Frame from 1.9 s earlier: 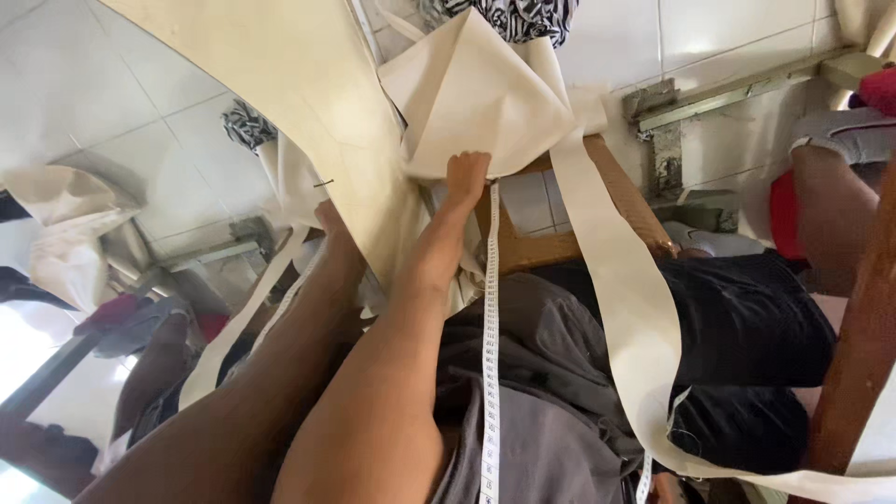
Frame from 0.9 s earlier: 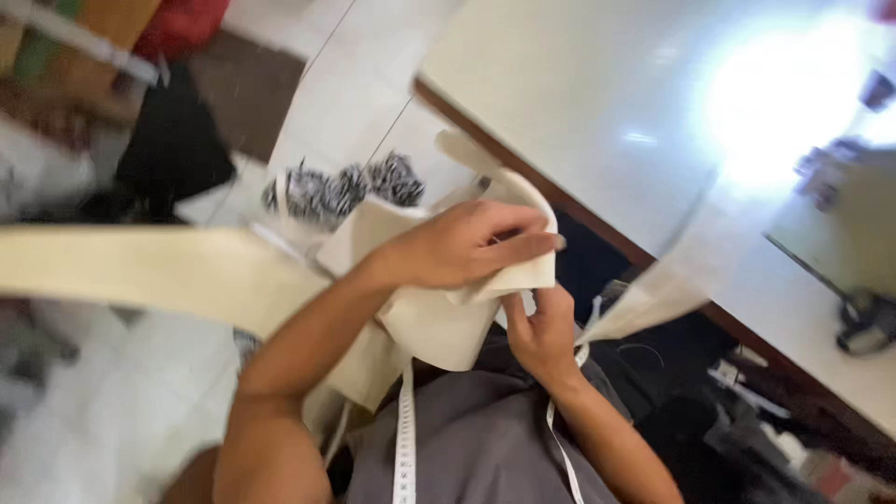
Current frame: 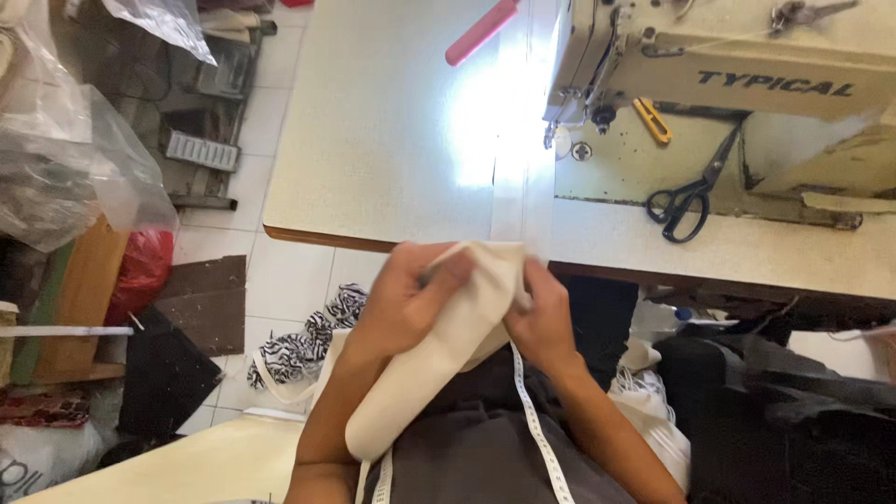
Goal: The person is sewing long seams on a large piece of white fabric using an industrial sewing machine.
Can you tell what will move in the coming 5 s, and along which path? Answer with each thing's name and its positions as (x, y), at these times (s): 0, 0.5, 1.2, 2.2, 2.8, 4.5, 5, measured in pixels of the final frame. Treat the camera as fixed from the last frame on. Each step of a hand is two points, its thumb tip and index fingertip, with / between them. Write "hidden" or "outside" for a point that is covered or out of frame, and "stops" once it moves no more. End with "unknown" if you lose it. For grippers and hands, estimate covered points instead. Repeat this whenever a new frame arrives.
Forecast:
large cream-white fabric panel: (441, 336) (476, 326) (486, 243) (515, 317) (547, 292) (526, 230) (549, 218)
left hand: (474, 270)/(460, 315) (428, 250)/(456, 237) (370, 125)/(369, 108) (555, 240)/(543, 213) (377, 266)/(355, 266) (344, 163)/(323, 160) (314, 158)/(322, 146)
right hand: (497, 291)/(506, 274) (672, 315)/(661, 309) (787, 236)/(784, 224) (548, 242)/(557, 199) (760, 194)/(770, 193) (633, 186)/(653, 139) (781, 149)/(773, 151)

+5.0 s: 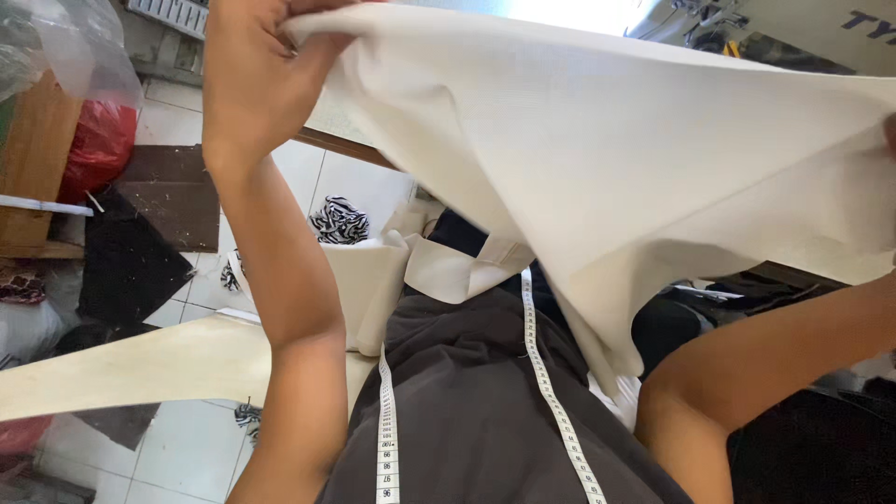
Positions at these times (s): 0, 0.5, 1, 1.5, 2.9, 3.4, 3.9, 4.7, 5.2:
large cream-white fabric panel: (602, 161) (601, 178) (632, 206) (518, 240) (549, 223) (523, 204) (522, 195) (533, 204) (545, 229)
left hand: (347, 27)/(361, 11) (406, 92)/(427, 77) (589, 249)/(578, 240) (403, 188)/(409, 191) (316, 113)/(325, 102) (283, 39)/(276, 52) outside (254, 9)/(240, 35) (356, 7)/(349, 51)
right hand: (866, 126)/(852, 126) (657, 206)/(774, 68) (699, 9)/(760, 26) (678, 185)/(692, 199) outside/(892, 219) unknown

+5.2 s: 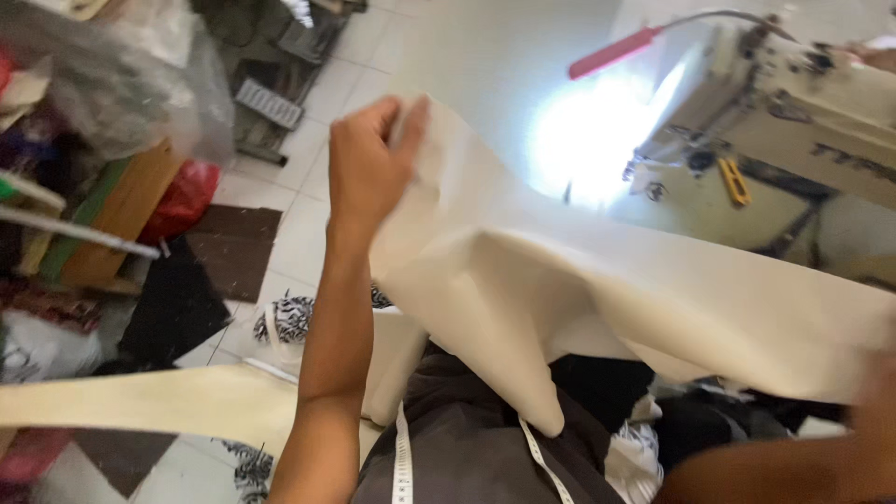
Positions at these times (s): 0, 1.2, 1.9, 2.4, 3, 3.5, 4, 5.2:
large cream-white fabric panel: (560, 287) (535, 269) (521, 286) (510, 291) (522, 314) (529, 329) (522, 317) (514, 313)
left hand: (428, 113)/(416, 141) (557, 291)/(560, 268) (436, 262)/(449, 276) (390, 264)/(394, 279) (398, 230)/(408, 227) (388, 235)/(396, 249) (381, 232)/(390, 242) (373, 218)/(386, 227)
right hand: (839, 277)/(829, 273) (560, 275)/(581, 271) (597, 249)/(547, 230) (567, 266)/(579, 260) (637, 315)/(628, 272) (684, 350)/(704, 337) (689, 318)/(720, 313) (690, 295)/(703, 296)

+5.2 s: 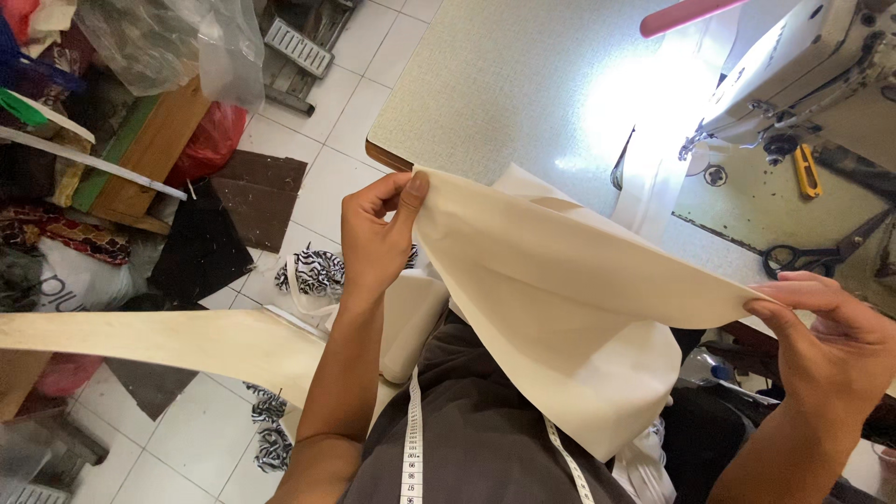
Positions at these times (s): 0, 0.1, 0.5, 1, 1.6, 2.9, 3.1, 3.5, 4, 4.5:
large cream-white fabric panel: (560, 294) (560, 294) (554, 296) (572, 305) (574, 343) (554, 330) stops
yellow thread snips: (805, 169) (805, 169) (805, 169) (805, 169) (805, 169) (681, 291) stops
left hand: (422, 177)/(433, 189) (421, 178)/(434, 189) (420, 186)/(422, 197) (417, 172)/(418, 172) (615, 305)/(611, 296) (613, 291)/(619, 284) stops
right hand: (755, 293)/(772, 296) (754, 293)/(771, 294) (747, 291)/(764, 292) (723, 285)/(744, 277) (625, 303)/(629, 294) (667, 288)/(666, 281) (663, 292)/(661, 283) (668, 289)/(667, 283) (662, 292)/(661, 287) (663, 297)/(661, 292)

